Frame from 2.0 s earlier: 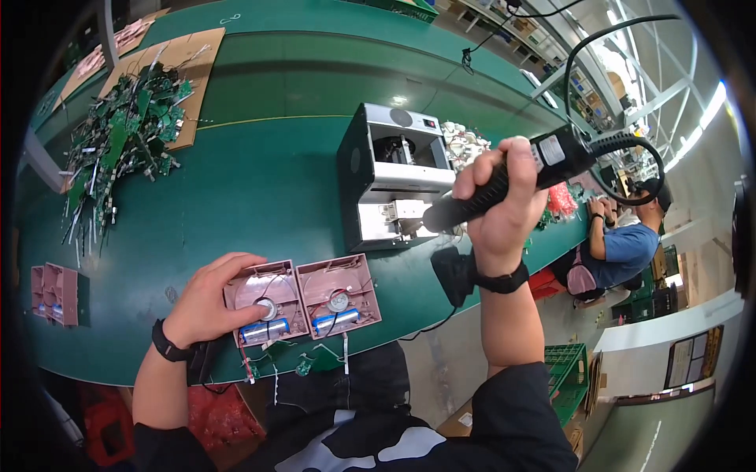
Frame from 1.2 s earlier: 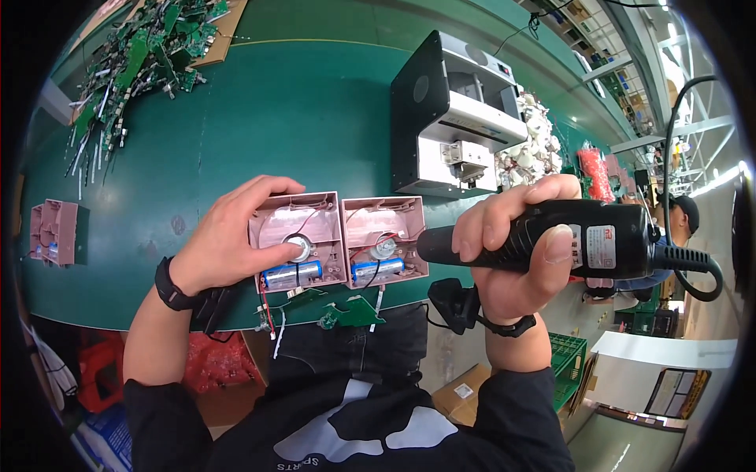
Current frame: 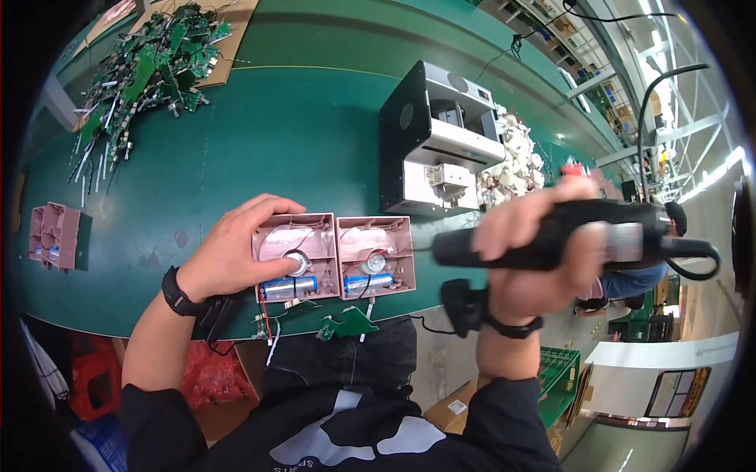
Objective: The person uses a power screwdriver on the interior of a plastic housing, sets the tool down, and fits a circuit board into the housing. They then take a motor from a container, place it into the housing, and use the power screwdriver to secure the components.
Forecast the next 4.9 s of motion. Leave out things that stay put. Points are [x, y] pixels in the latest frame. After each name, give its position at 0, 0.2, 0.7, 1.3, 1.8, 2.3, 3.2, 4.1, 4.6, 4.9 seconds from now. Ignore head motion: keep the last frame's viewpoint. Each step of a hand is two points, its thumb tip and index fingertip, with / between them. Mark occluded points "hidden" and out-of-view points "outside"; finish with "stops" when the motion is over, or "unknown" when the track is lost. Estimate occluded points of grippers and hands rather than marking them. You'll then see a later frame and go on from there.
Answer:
black power screwdriver: [555, 238] [589, 184] [550, 235] [429, 257] [493, 266] [555, 170] [321, 257] [369, 223] [586, 174] [549, 164]
left hand: [291, 267]/[295, 216] [287, 271]/[291, 217] [292, 267]/[297, 214] [292, 271]/[299, 217] [289, 262]/[296, 212] [291, 270]/[294, 219] [303, 266]/[309, 214] [302, 262]/[310, 211] [288, 252]/[297, 220] [278, 223]/[290, 217]
right hand: [593, 228]/[552, 185] [636, 163]/[596, 135] [623, 206]/[567, 177] [474, 317]/[465, 204] [556, 307]/[511, 217] [595, 140]/[562, 127] [414, 333]/[395, 194] [288, 245]/[318, 197] [619, 145]/[585, 126] [592, 136]/[557, 124]

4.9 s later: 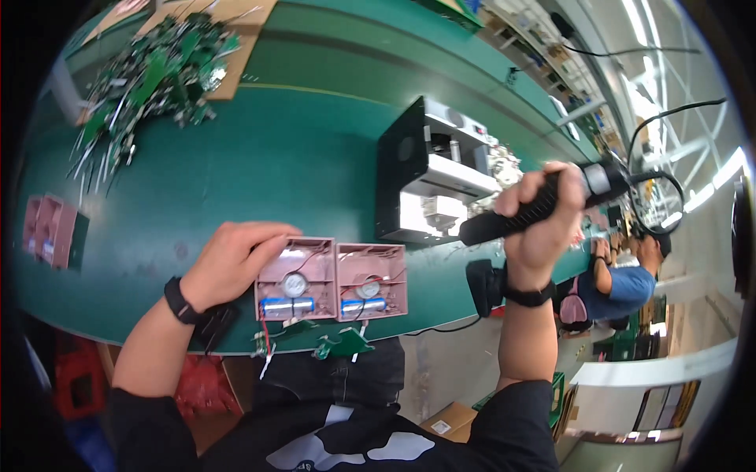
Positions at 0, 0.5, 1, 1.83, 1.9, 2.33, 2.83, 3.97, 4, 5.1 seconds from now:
black power screwdriver: [543, 203] [172, 318] [188, 294] [526, 256] [519, 253] [478, 224] [456, 255] stops
pink plastic housing with motor: [295, 278] [303, 281] [300, 283] [302, 280] [302, 280] [286, 260] [278, 268] stops
left hand: [281, 240]/[291, 234] [295, 239]/[307, 233] [295, 239]/[307, 233] [294, 260]/[292, 233] [307, 287]/[301, 260] [337, 297]/[311, 298] [319, 295]/[309, 308] [261, 336]/[257, 325] [261, 336]/[257, 326] [287, 362]/[278, 343]
right hand: [584, 176]/[552, 164] [266, 352]/[289, 189] [284, 302]/[279, 207] [558, 219]/[535, 230] [544, 210]/[521, 223] [486, 190]/[470, 195] [464, 226]/[474, 203] [398, 314]/[397, 304] [398, 313]/[398, 305] [413, 305]/[415, 301]

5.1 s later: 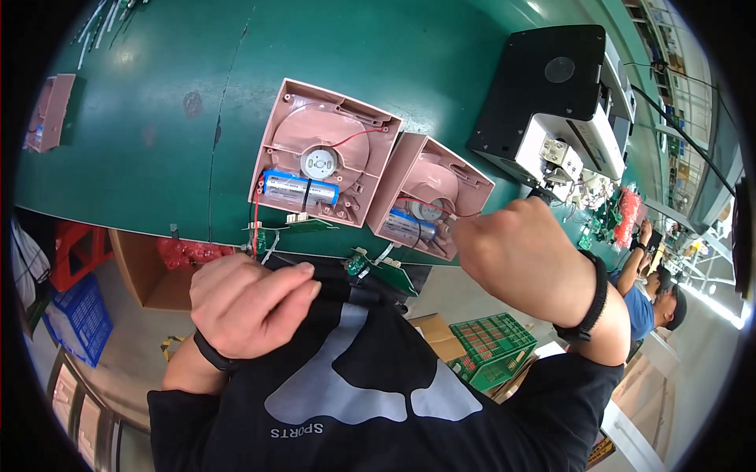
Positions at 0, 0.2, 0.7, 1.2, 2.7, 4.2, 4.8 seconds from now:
pink plastic housing with motor: [325, 153] [325, 153] [325, 153] [325, 153] [336, 149] [286, 137] [318, 31]
pink plastic housing with motor: [430, 197] [428, 198] [428, 198] [428, 198] [448, 208] [420, 181] [510, 108]
left hand: [307, 280]/[304, 262] [389, 303]/[394, 278] [418, 304]/[435, 287] [253, 298]/[214, 253] [369, 185]/[348, 201] [321, 138]/[285, 153] [346, 46]/[299, 62]
right hand: [476, 246]/[480, 245] [485, 261]/[486, 259] [438, 320]/[449, 294] [442, 262]/[444, 249] [449, 233]/[458, 236] [454, 229]/[460, 233] [455, 226]/[460, 231]

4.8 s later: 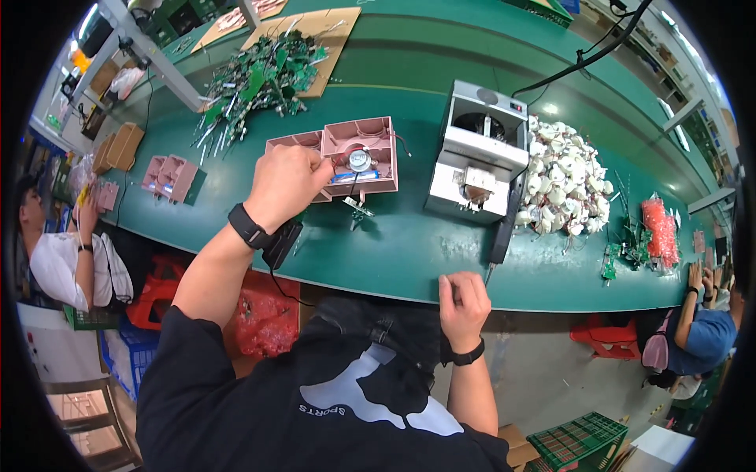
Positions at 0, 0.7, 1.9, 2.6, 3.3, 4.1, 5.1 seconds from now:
pink plastic housing with motor: [295, 153] [388, 27] [479, 66] stops
pink plastic housing with motor: [360, 156] [435, 36] [496, 72] stops
pink plastic housing with battery: [180, 179] [180, 179] [180, 179] [229, 181] [370, 224] stops
pink plastic housing with battery: [156, 173] [156, 173] [156, 173] [190, 177] [292, 198] stops
left hand: [329, 163]/[313, 174] [408, 42]/[397, 44] [205, 136]/[202, 139] [210, 186]/[203, 181] [311, 182]/[312, 163] [268, 56]/[277, 41] [332, 139]/[332, 104]
right hand: [445, 277]/[449, 280] [433, 290]/[439, 291] [444, 274]/[451, 279] [437, 282]/[440, 285] [440, 289]/[454, 269] [445, 294]/[460, 279] [423, 281]/[436, 260]

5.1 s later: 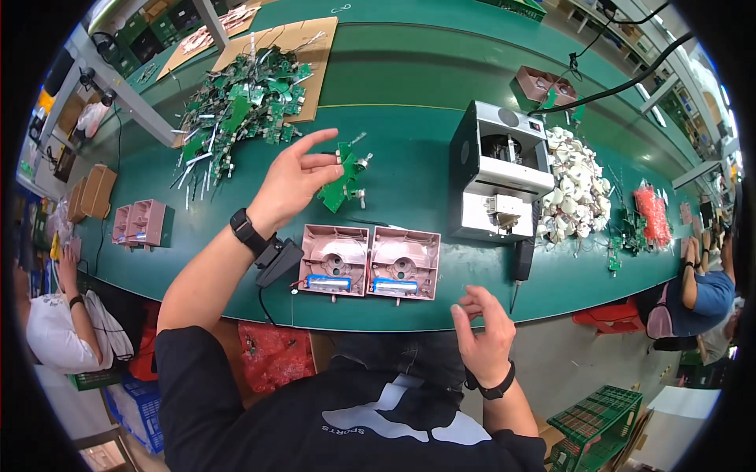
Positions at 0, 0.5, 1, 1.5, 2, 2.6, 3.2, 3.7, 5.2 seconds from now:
pink plastic housing with battery: [404, 264] [404, 264] [404, 264] [412, 269] [418, 277] [415, 271] [426, 275] [415, 277] [423, 284]
green circuit board with knob: [338, 186] [337, 185] [445, 326] [489, 387] [431, 400] [426, 400] [434, 354] [402, 379] [435, 352]
left hand: [340, 170]/[332, 130] [326, 183]/[320, 135] [417, 347]/[416, 295] [392, 297]/[421, 233] [399, 316]/[430, 250] [397, 311]/[423, 247] [398, 324]/[428, 291] [390, 324]/[411, 302] [404, 334]/[424, 312]
right hand: [457, 309]/[470, 288] [447, 308]/[460, 282] [435, 346]/[439, 336] [497, 433]/[489, 418] [438, 438]/[431, 418] [426, 439]/[421, 417] [412, 384]/[413, 372] [414, 370]/[410, 366] [430, 337]/[423, 332]

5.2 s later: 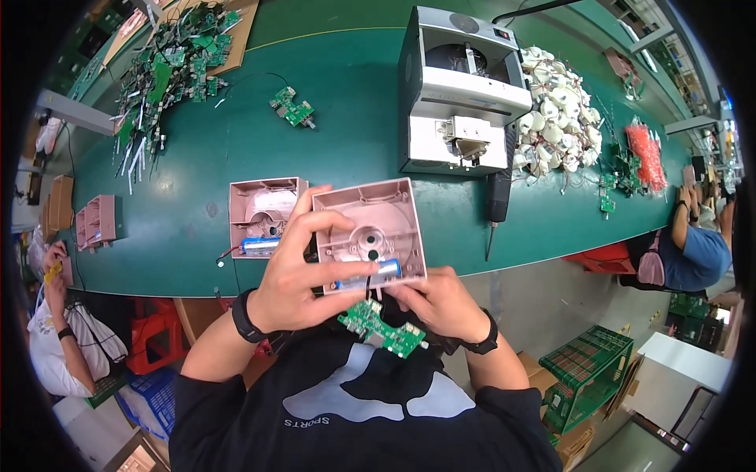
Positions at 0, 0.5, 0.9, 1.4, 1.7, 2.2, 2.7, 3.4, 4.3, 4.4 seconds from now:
pink plastic housing with battery: [370, 236] [374, 216] [361, 207] [368, 198] stops
pink plastic housing with battery: [265, 217] [265, 217] [265, 217] [265, 217] [265, 217] [265, 217] [265, 217] [266, 231] [254, 254] [258, 257]
green circuit board with knob: [382, 328] [380, 298] [367, 284] [377, 270] [375, 260] stops
green circuit board with knob: [292, 107] [292, 107] [292, 107] [292, 107] [292, 107] [298, 97] [309, 310] [326, 382] [263, 359] [261, 360]
left hand: [356, 297]/[373, 271] [359, 262]/[371, 241] [343, 257]/[358, 232] [351, 248]/[362, 223] [292, 208]/[311, 156] [282, 105]/[290, 90] [271, 311]/[300, 292] [272, 275]/[236, 188] [268, 315]/[210, 215] [270, 316]/[211, 217]
right hand: [392, 295]/[385, 288] [392, 268]/[393, 260] [380, 266]/[386, 252] [413, 300]/[413, 284] [461, 292]/[468, 279] [398, 298]/[400, 286] [318, 303]/[312, 278] [322, 367]/[318, 333] [290, 358]/[282, 339] [289, 356]/[279, 337]

